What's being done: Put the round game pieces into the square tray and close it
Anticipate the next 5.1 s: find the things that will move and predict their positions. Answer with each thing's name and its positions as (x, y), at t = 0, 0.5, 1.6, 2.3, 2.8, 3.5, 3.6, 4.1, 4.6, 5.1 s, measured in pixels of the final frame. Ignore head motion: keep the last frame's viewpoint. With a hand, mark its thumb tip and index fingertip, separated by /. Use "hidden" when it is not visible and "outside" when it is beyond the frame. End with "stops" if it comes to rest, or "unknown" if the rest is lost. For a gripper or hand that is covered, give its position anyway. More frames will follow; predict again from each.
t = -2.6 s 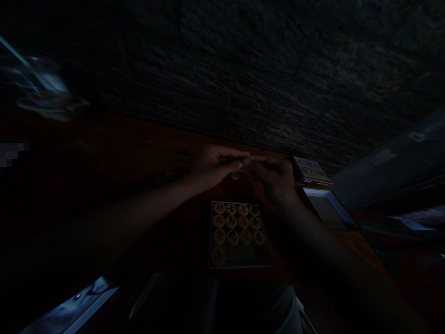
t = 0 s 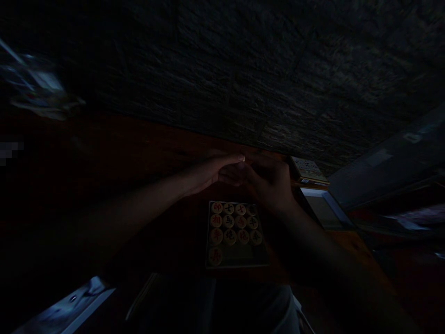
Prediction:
left hand: (247, 155)/(245, 166) (250, 157)/(246, 171) (248, 157)/(245, 168) (248, 155)/(245, 166) (249, 156)/(245, 167) (251, 156)/(246, 169) (251, 154)/(246, 169) (250, 155)/(247, 168) (244, 162)/(245, 160) (248, 165)/(249, 155)
right hand: (240, 166)/(237, 152) (238, 168)/(237, 154) (238, 169)/(238, 156) (239, 169)/(239, 154) (239, 169)/(239, 154) (239, 169)/(240, 155) (239, 169)/(239, 154) (240, 169)/(242, 157) (245, 163)/(239, 156) (241, 160)/(243, 159)

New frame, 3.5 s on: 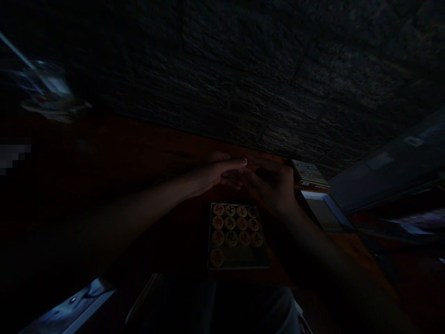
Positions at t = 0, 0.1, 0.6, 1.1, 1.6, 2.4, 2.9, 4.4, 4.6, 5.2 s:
left hand: (252, 159)/(247, 172) (252, 158)/(247, 172) (252, 158)/(248, 171) (246, 165)/(247, 163) (249, 168)/(251, 158) (250, 167)/(253, 158) (250, 168)/(252, 160) (248, 162)/(247, 160) (247, 164)/(248, 163) (248, 169)/(247, 164)
right hand: (240, 172)/(241, 158) (240, 172)/(241, 158) (241, 171)/(243, 160) (247, 166)/(240, 159) (242, 163)/(244, 162) (243, 164)/(246, 162) (244, 161)/(244, 168) (239, 164)/(239, 166) (239, 165)/(242, 167) (244, 163)/(238, 167)

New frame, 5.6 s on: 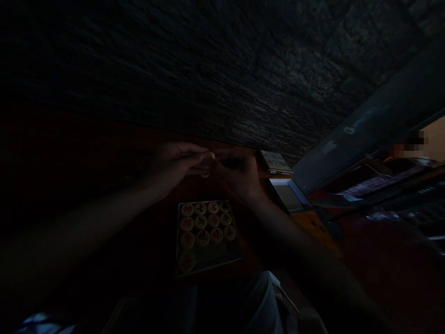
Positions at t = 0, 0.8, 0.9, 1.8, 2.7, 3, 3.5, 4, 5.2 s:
round wooden game piece with dark character: (211, 156) (210, 157) (210, 156) (205, 162) hidden hidden hidden (202, 257) (202, 257)
round wooden game piece with dark character: hidden hidden hidden (149, 197) (149, 197) (149, 197) (149, 197) (149, 197) (205, 163)
left hand: (209, 155)/(210, 154) (209, 153)/(214, 155) (210, 152)/(213, 153) (191, 139)/(196, 147) (193, 141)/(196, 149) (192, 140)/(196, 150) (190, 137)/(194, 146) (144, 92)/(155, 100) (210, 166)/(208, 164)
right hand: (205, 163)/(208, 156) (211, 165)/(206, 154) (212, 165)/(207, 154) (206, 170)/(205, 160) (220, 267)/(196, 251) (229, 266)/(198, 252) (236, 268)/(198, 261) (195, 175)/(194, 178) (203, 163)/(203, 161)

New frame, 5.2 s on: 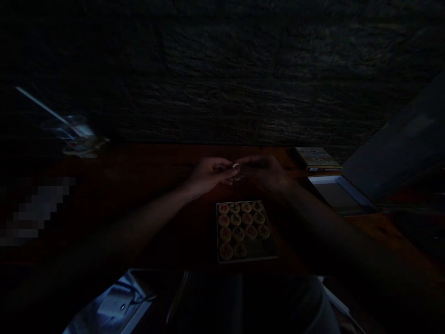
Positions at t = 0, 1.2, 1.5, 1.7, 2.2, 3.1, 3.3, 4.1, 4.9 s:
round wooden game piece with dark character: (236, 168) (208, 140) (237, 166) stops
left hand: (241, 170)/(239, 168) (209, 138)/(212, 138) (239, 166)/(244, 167) (241, 174)/(246, 170) (236, 166)/(241, 161) (240, 174)/(243, 160) (237, 167)/(242, 160) (242, 176)/(242, 161) (240, 167)/(240, 160)
right hand: (234, 168)/(234, 166) (239, 154)/(242, 159) (232, 163)/(236, 173) (231, 165)/(238, 173) (234, 163)/(235, 169) (232, 167)/(233, 169) stops

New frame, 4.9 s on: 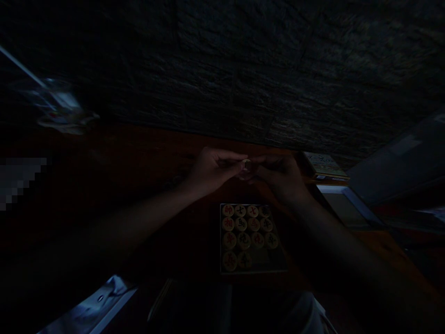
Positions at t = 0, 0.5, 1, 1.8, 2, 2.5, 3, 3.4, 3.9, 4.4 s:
left hand: (252, 166)/(251, 159) (254, 174)/(254, 162) (255, 163)/(252, 158) (252, 165)/(253, 158) (250, 158)/(250, 153) (256, 171)/(255, 159) (251, 159)/(250, 153) stops
right hand: (245, 165)/(243, 164) (245, 162)/(245, 171) (241, 171)/(245, 168) (248, 157)/(246, 169) (248, 160)/(244, 163) (245, 164)/(245, 169) (247, 159)/(244, 164) (243, 168)/(245, 162) (250, 156)/(247, 164) (243, 171)/(243, 160)

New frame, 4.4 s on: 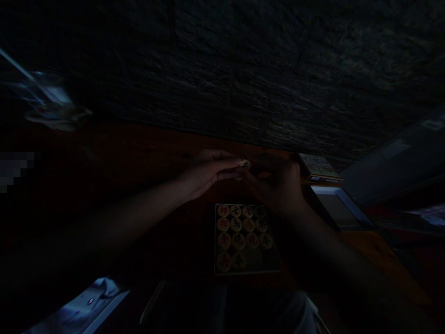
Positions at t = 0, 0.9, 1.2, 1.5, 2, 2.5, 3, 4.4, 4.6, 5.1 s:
left hand: (246, 160)/(243, 161) (249, 161)/(248, 173) (250, 158)/(249, 173) (250, 160)/(248, 173) (250, 158)/(249, 171) (250, 156)/(249, 171) (248, 154)/(246, 172) (246, 159)/(247, 170) stops

